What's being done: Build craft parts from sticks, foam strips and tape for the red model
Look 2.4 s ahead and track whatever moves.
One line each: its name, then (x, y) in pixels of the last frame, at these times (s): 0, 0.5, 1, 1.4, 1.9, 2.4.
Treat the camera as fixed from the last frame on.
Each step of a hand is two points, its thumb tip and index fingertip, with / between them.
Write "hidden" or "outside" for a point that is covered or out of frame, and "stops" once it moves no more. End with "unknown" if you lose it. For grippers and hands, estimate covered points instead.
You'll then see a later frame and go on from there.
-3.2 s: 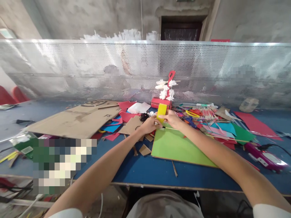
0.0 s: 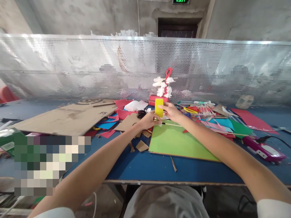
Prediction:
yellow tape roll: (159, 108) (158, 107) (160, 107) (159, 105) (158, 103) (157, 103)
right hand: (158, 107)/(158, 105) (157, 107)/(159, 105) (160, 101)/(159, 105) (157, 103)/(157, 105) stops

